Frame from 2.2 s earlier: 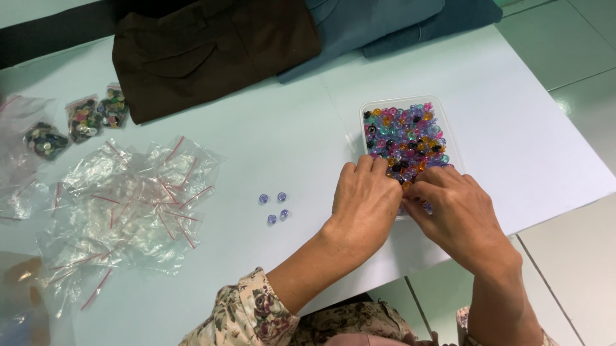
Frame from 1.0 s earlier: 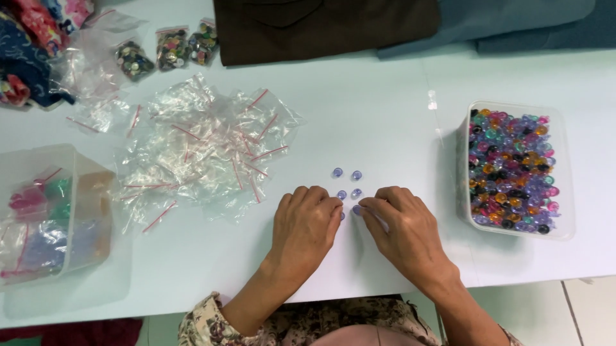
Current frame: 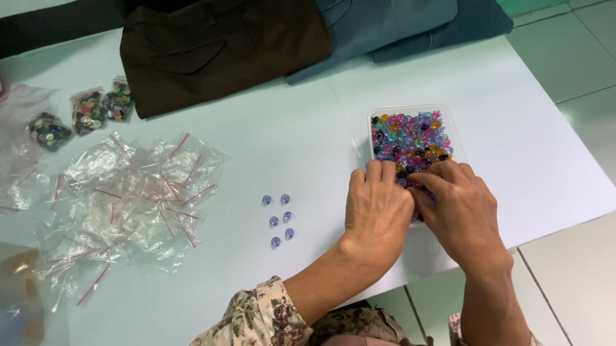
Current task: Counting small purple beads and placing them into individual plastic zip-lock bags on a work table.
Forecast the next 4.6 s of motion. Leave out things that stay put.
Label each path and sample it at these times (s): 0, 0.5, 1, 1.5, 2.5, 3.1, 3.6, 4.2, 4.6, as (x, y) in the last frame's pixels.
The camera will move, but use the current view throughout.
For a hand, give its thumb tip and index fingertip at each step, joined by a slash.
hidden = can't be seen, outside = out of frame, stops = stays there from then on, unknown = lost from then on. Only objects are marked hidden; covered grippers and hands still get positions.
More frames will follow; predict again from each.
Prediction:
small purple bead: hidden hidden (286, 184) (271, 183) (266, 189) stops
small purple bead: hidden hidden (298, 177) (280, 181) (278, 189) stops
small purple bead: hidden hidden hidden hidden hidden (311, 247) (289, 264) hidden hidden
small purple bead: hidden hidden hidden hidden hidden (344, 227) (302, 259) hidden hidden
left hand: (387, 216)/(390, 210) (376, 201)/(386, 201) (279, 185)/(279, 180) (264, 185)/(264, 181) (392, 189)/(396, 178) (309, 253)/(300, 247) (289, 271)/(278, 260) (154, 288)/(152, 281) (149, 291)/(150, 287)
right hand: (417, 190)/(414, 180) (419, 184)/(415, 174) (305, 178)/(299, 170) (287, 183)/(282, 176) (412, 159)/(404, 155) (341, 241)/(339, 220) (297, 267)/(293, 253) (209, 260)/(203, 254) (207, 242)/(206, 239)

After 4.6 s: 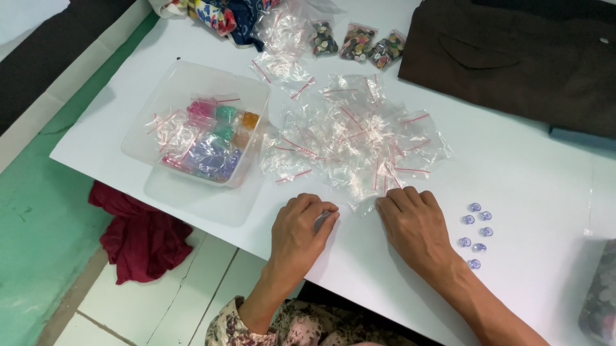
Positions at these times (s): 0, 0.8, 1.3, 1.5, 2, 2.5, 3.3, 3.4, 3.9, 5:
clear zip-lock bag with red seal: (371, 192) (370, 207) (346, 255) (338, 268) (427, 209) (449, 181) (450, 165) (451, 163) (447, 173) (451, 182)
empty clear zip-lock bag: hidden (358, 182) (365, 205) (368, 204) (364, 196) stops
left hand: (336, 213)/(333, 210) (336, 201)/(342, 190) (332, 199)/(341, 189) (338, 201)/(342, 191) (353, 205)/(352, 188) (449, 209)/(448, 206) (466, 179)/(460, 148) (466, 187)/(467, 130) (460, 195)/(470, 162) (465, 206)/(471, 167)
right hand: (386, 208)/(383, 205) (366, 238)/(369, 219) (328, 294)/(356, 275) (347, 295)/(332, 288) (450, 199)/(462, 163) (477, 172)/(482, 144) (463, 174)/(463, 175) (461, 176)/(461, 179) (456, 179)/(454, 177) (471, 199)/(476, 194)

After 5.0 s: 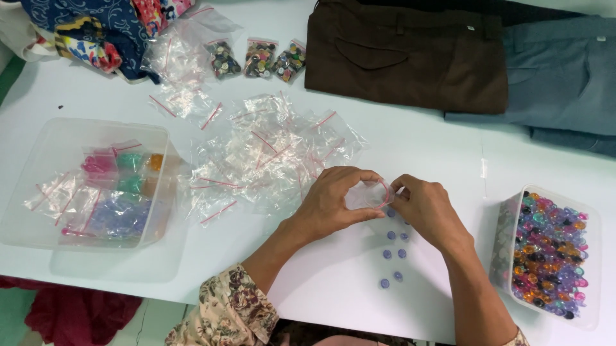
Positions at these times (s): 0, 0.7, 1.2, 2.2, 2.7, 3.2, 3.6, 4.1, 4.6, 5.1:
clear zip-lock bag with red seal: (366, 195) (367, 199) (370, 201) (371, 208) (373, 207) (373, 206) (375, 212) (376, 214) stops
small purple bead: (409, 222) (409, 222) (396, 211) hidden hidden hidden hidden hidden hidden hidden
small purple bead: (404, 236) (404, 236) (404, 236) (404, 236) (398, 235) (401, 228) (404, 221) hidden hidden hidden
small purple bead: (387, 254) (387, 254) (387, 254) (387, 254) (387, 254) (387, 254) (387, 254) (387, 254) (371, 252) (406, 236)
small purple bead: (402, 254) (402, 254) (402, 254) (402, 254) (402, 254) (402, 254) (402, 254) (402, 254) (407, 247) (413, 239)
left hand: (381, 216)/(380, 178) (383, 221)/(382, 187) (384, 222)/(383, 185) (387, 228)/(387, 192) (385, 227)/(385, 192) (385, 228)/(385, 189) (386, 234)/(387, 202) (386, 237)/(386, 204) (385, 234)/(386, 203) (386, 239)/(388, 206)
right hand: (390, 201)/(395, 194) (404, 197)/(405, 188) (386, 224)/(394, 215) (394, 217)/(397, 202) (396, 241)/(403, 232) (383, 240)/(385, 235) (400, 226)/(403, 220) (415, 251)/(414, 240) (372, 259)/(371, 254) (405, 242)/(408, 235)

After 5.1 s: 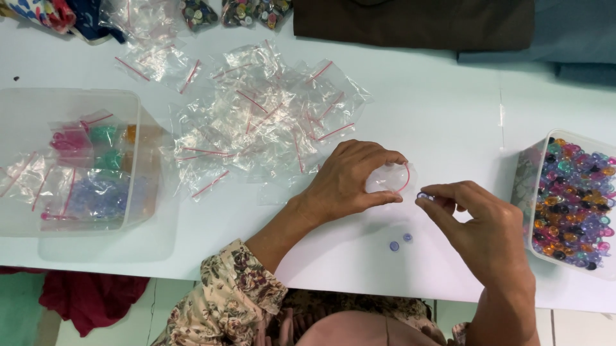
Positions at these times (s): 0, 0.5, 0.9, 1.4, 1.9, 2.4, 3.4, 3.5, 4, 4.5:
clear zip-lock bag with red seal: (389, 178) (389, 178) (391, 180) (391, 182) (387, 180) (376, 156) (416, 143) (417, 145) (418, 151) (407, 141)
small purple bead: (394, 246) (394, 246) (390, 247) (379, 250) hidden hidden hidden hidden hidden hidden
small purple bead: (407, 237) (407, 237) (396, 246) (386, 252) hidden hidden hidden hidden hidden hidden
left hand: (400, 200)/(400, 164) (399, 202)/(400, 165) (400, 203)/(401, 166) (400, 205)/(402, 168) (401, 202)/(403, 165) (404, 174)/(373, 138) (399, 167)/(394, 137) (398, 171)/(397, 140) (404, 178)/(399, 144) (389, 151)/(385, 156)
right hand: (421, 202)/(424, 194) (430, 201)/(429, 192) (383, 255)/(388, 236) (379, 253)/(373, 244) (408, 188)/(403, 172) (377, 193)/(389, 152) (400, 164)/(399, 161) (403, 164)/(404, 160) (403, 162)/(400, 161) (404, 156)/(400, 164)

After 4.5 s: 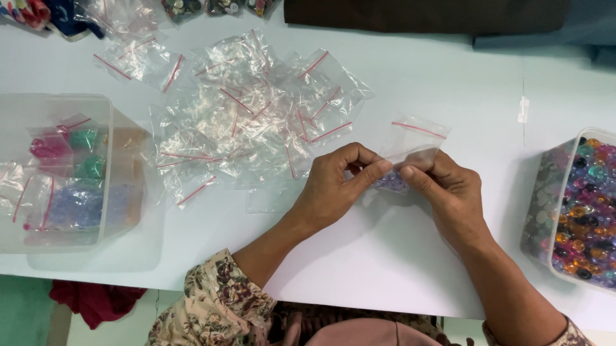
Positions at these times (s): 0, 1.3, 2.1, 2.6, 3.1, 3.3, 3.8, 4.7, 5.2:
clear zip-lock bag with red seal: (408, 154) (400, 152) (412, 158) (414, 167) (410, 159) (412, 158) (413, 166) (409, 178) (397, 173)
left hand: (386, 166)/(383, 169) (393, 171)/(387, 170) (391, 166)/(388, 168) (392, 174)/(390, 175) (388, 168)/(388, 169) (395, 179)/(395, 168) (397, 186)/(396, 183) (406, 199)/(399, 186) (388, 169)/(385, 165)
right hand: (405, 169)/(400, 177) (406, 174)/(402, 176) (412, 174)/(412, 181) (406, 178)/(408, 182) (416, 164)/(408, 172) (419, 168)/(414, 175) (432, 169)/(432, 162) (418, 172)/(416, 169) (384, 195)/(383, 189)

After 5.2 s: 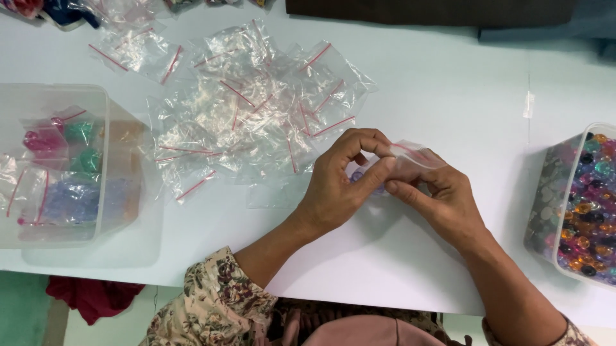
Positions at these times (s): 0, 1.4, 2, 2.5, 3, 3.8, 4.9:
clear zip-lock bag with red seal: (400, 166) (409, 183) (404, 182) (392, 182) (285, 215) (104, 169) hidden
left hand: (391, 162)/(388, 157) (405, 184)/(402, 182) (398, 173)/(396, 171) (385, 167)/(381, 166) (231, 210)/(227, 205) (69, 186)/(56, 179) (484, 227)/(489, 217)
right hand: (386, 189)/(385, 182) (428, 168)/(427, 167) (431, 169)/(430, 165) (404, 176)/(405, 168) (302, 218)/(300, 209) (126, 150)/(121, 146) (529, 251)/(530, 221)

